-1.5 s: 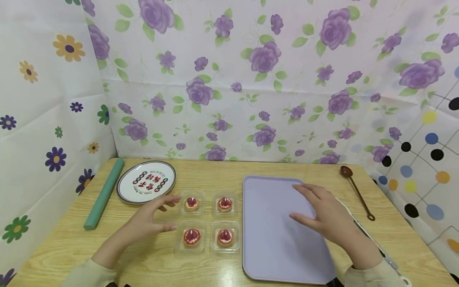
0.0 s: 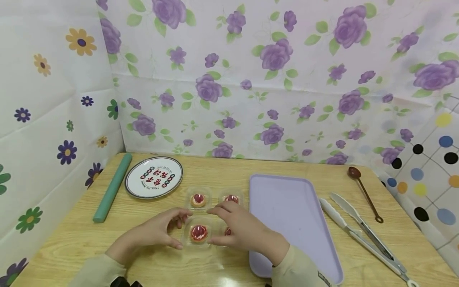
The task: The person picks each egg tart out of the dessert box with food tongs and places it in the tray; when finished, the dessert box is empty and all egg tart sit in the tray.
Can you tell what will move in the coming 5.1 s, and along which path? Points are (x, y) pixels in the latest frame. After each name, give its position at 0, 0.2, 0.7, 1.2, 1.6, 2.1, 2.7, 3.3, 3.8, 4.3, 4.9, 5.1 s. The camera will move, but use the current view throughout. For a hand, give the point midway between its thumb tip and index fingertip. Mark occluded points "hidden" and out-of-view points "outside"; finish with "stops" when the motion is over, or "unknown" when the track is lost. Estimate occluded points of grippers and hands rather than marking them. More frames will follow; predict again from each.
clear plastic dessert box lid: (198, 234) (198, 234) (198, 234) (197, 233) (197, 233) (197, 232) (197, 231) (197, 229) (201, 223) (211, 216) (223, 218) (225, 219)
right hand: (206, 223) (200, 222) (191, 221) (190, 228) (190, 229) (187, 230) (187, 227) (189, 223) (194, 219) (204, 212) (216, 213) (218, 215)

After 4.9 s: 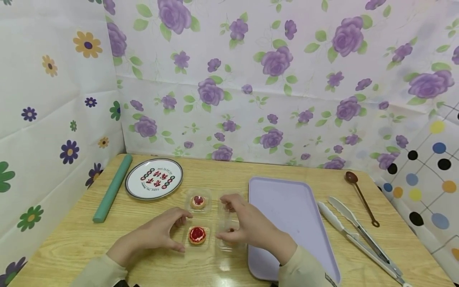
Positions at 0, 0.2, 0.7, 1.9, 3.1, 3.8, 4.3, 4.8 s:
clear plastic dessert box lid: (224, 219) (225, 220) (217, 225) (207, 243) (194, 272) (192, 275) stops
left hand: (188, 231) (188, 229) (202, 224) (202, 238) (187, 267) (186, 268) (187, 261) (197, 235)
right hand: (216, 214) (218, 216) (216, 222) (218, 235) (203, 268) (201, 270) (206, 266) (217, 247)

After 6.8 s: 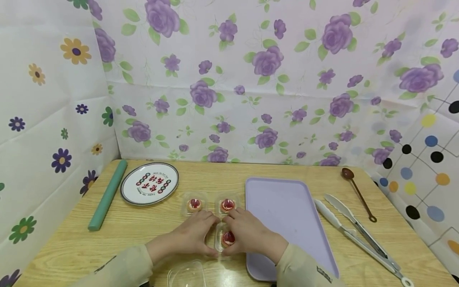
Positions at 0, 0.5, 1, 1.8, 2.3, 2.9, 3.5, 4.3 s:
clear plastic dessert box lid: (229, 238) (228, 238) (228, 238) (229, 237) (229, 237) (229, 235) (231, 234) (231, 228)
right hand: (220, 234) (220, 235) (217, 234) (219, 235) (218, 235) (218, 231) (221, 229) (223, 224)

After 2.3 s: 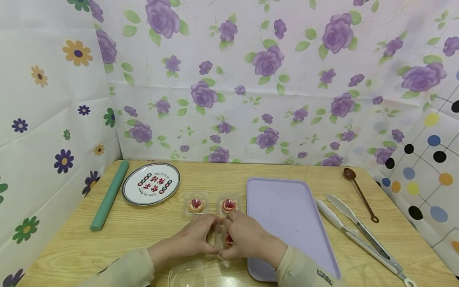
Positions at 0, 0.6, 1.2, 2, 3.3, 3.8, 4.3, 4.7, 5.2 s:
clear plastic dessert box lid: (229, 238) (230, 236) (232, 234) (232, 229) (230, 220) (229, 227) (229, 237) (231, 250) (231, 267)
left hand: (219, 234) (219, 236) (221, 235) (219, 233) (217, 224) (219, 225) (218, 234) (221, 247) (223, 264)
right hand: (219, 235) (219, 231) (222, 229) (224, 225) (233, 216) (230, 221) (231, 229) (237, 241) (240, 258)

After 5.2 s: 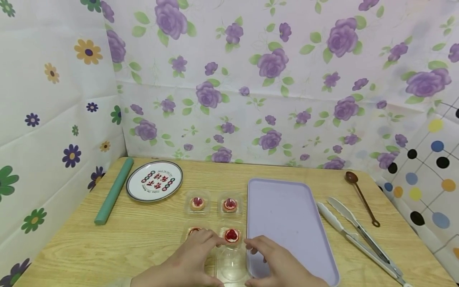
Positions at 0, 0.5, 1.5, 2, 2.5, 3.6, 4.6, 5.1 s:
clear plastic dessert box lid: (232, 264) (232, 272) stops
left hand: (223, 261) (223, 267) (219, 268) (215, 243) (208, 209) (218, 199) stops
right hand: (241, 256) (240, 265) (238, 268) (242, 248) (239, 221) (225, 193) (222, 201) (222, 198)

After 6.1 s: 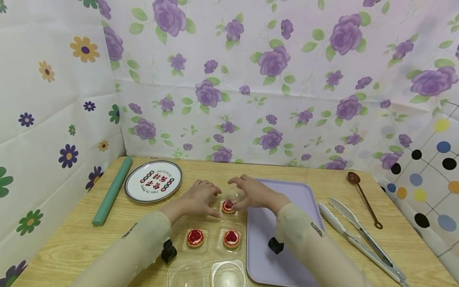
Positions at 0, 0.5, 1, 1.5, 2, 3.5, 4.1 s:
clear plastic dessert box lid: (233, 195) (236, 188) (241, 181) (238, 181) (233, 186) (230, 178) (231, 182)
left hand: (219, 203) (219, 203) (220, 200) (225, 188) (228, 188) (221, 177) (223, 179)
right hand: (227, 194) (231, 186) (239, 179) (238, 178) (235, 182) stops

